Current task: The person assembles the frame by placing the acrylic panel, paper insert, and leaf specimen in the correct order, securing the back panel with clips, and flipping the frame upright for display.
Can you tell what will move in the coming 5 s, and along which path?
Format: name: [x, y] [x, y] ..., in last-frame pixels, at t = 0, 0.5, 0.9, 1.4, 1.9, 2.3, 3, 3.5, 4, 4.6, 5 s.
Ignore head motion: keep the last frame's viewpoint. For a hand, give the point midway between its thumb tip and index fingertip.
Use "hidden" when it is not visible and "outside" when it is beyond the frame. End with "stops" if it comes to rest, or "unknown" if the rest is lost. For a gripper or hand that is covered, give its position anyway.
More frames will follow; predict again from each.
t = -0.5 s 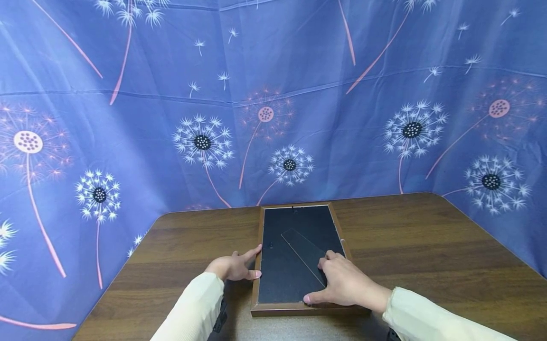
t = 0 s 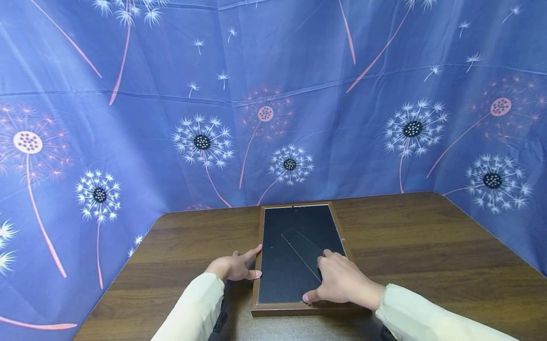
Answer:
right hand: [318, 291] [319, 294] [316, 277] [316, 278] [318, 274] [335, 249] [355, 256] stops

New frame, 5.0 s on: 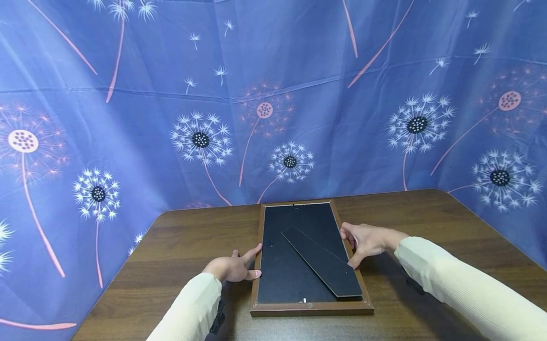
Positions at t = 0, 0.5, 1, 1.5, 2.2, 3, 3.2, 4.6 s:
right hand: [354, 257] [355, 257] [355, 258] [350, 249] [341, 233] [340, 233] [340, 234] [334, 228]

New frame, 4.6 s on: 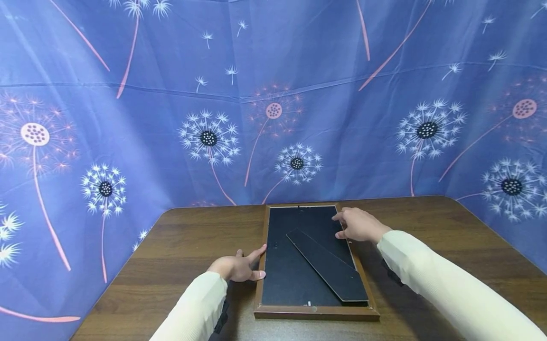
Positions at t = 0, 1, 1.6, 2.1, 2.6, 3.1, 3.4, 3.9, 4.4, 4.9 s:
right hand: [341, 231] [308, 214] [307, 215] [307, 215] [310, 214] [308, 214] [309, 214] [309, 215] [281, 229] [278, 234]

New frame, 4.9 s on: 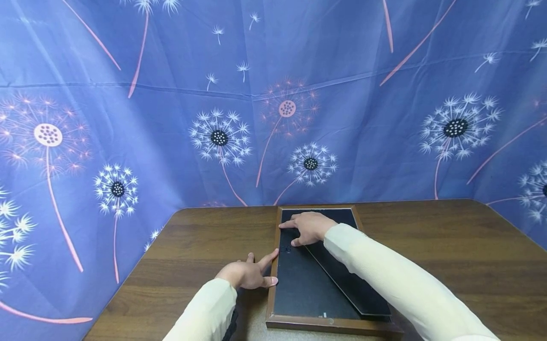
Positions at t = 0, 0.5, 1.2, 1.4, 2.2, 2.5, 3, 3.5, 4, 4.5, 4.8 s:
right hand: [290, 238] [290, 238] [288, 237] [287, 237] [287, 235] [289, 235] [290, 236] [290, 236] [290, 237] [298, 251] [298, 267]

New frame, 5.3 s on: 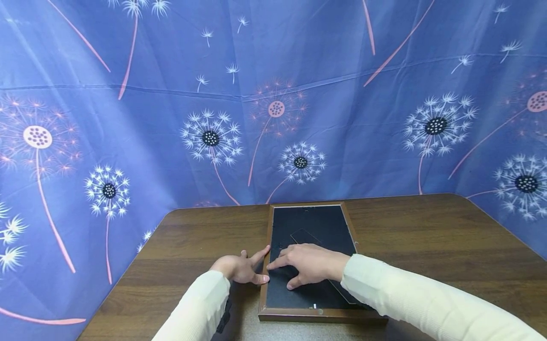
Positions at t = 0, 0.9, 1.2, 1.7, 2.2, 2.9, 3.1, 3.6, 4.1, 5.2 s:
right hand: [282, 283] [282, 285] [283, 285] [282, 285] [282, 285] [280, 290] [280, 292] [281, 290] [300, 256] [358, 239]

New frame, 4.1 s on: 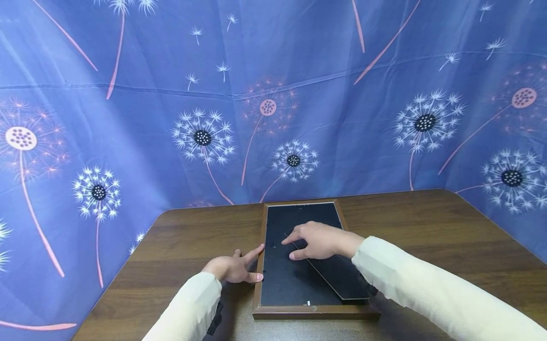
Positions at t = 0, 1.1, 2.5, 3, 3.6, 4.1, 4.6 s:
left hand: [267, 264] [267, 265] [268, 251] [271, 252] [272, 252] [275, 252] [272, 248]
right hand: [293, 254] [351, 235] [347, 236] [350, 236] [352, 236] [356, 236] [360, 239]

